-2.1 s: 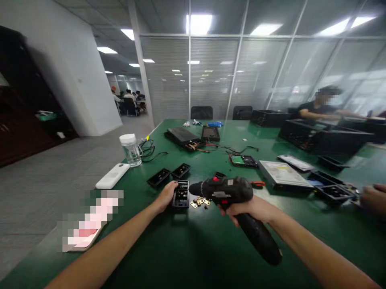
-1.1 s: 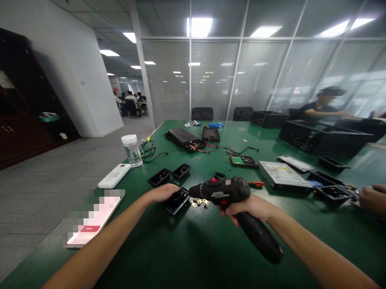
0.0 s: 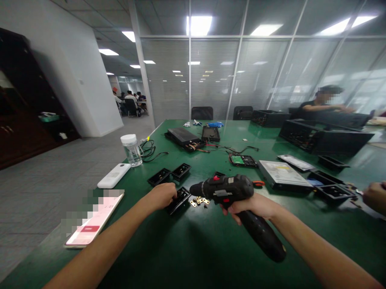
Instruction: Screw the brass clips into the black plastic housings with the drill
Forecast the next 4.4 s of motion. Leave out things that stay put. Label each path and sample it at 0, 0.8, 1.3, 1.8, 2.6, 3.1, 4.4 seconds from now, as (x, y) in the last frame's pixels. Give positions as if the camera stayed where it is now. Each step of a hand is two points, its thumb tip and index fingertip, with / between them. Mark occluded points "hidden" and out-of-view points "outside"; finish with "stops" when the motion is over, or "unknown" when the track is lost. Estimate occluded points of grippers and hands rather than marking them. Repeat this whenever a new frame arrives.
black cordless drill: (235, 195) (236, 196) (237, 195) (241, 192) (252, 194) stops
black plastic housing: (179, 201) (179, 192) (181, 182) (182, 184) (179, 193) (177, 198) (181, 194)
left hand: (170, 200)/(175, 205) (175, 193)/(171, 192) (179, 179)/(176, 186) (180, 183)/(178, 169) (180, 189)/(185, 184) (180, 194)/(183, 194) (183, 190)/(186, 193)
right hand: (229, 212)/(226, 213) (230, 213)/(228, 215) (231, 212)/(227, 212) (234, 209)/(231, 209) (248, 210)/(240, 209) (246, 201)/(237, 204) (249, 201)/(234, 199)

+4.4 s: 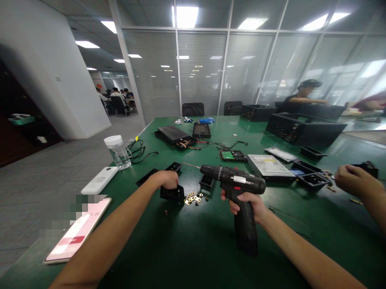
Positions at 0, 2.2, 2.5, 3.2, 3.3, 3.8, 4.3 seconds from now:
black cordless drill: (240, 188) hidden (234, 206) (235, 205) (236, 205) hidden hidden
black plastic housing: (173, 193) (175, 195) (175, 193) (176, 191) (176, 191) (176, 191) (179, 181)
left hand: (174, 190)/(177, 192) (173, 187)/(176, 191) (174, 185)/(174, 190) (176, 184)/(174, 189) (176, 183)/(174, 189) (175, 183)/(174, 188) (172, 179)/(176, 180)

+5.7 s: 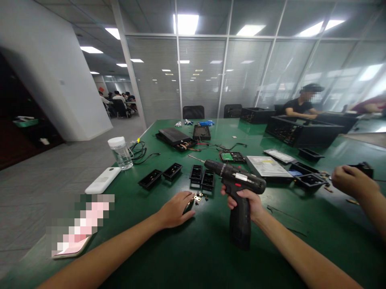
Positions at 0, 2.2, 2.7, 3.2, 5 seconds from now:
black cordless drill: (240, 185) (230, 193) (230, 197) hidden hidden
black plastic housing: (172, 172) (160, 179) (159, 184) (147, 159) (155, 155)
left hand: (195, 213)/(196, 196) (155, 170)/(162, 170) (152, 171)/(165, 173) (141, 148)/(156, 150) (145, 139)/(162, 144)
right hand: (239, 194)/(225, 190) (229, 201)/(217, 201) (228, 206)/(217, 204) unknown

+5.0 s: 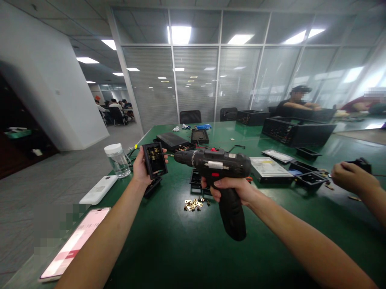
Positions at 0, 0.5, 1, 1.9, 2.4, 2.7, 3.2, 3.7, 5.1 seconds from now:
left hand: (143, 144)/(161, 148) (146, 145)/(160, 148) stops

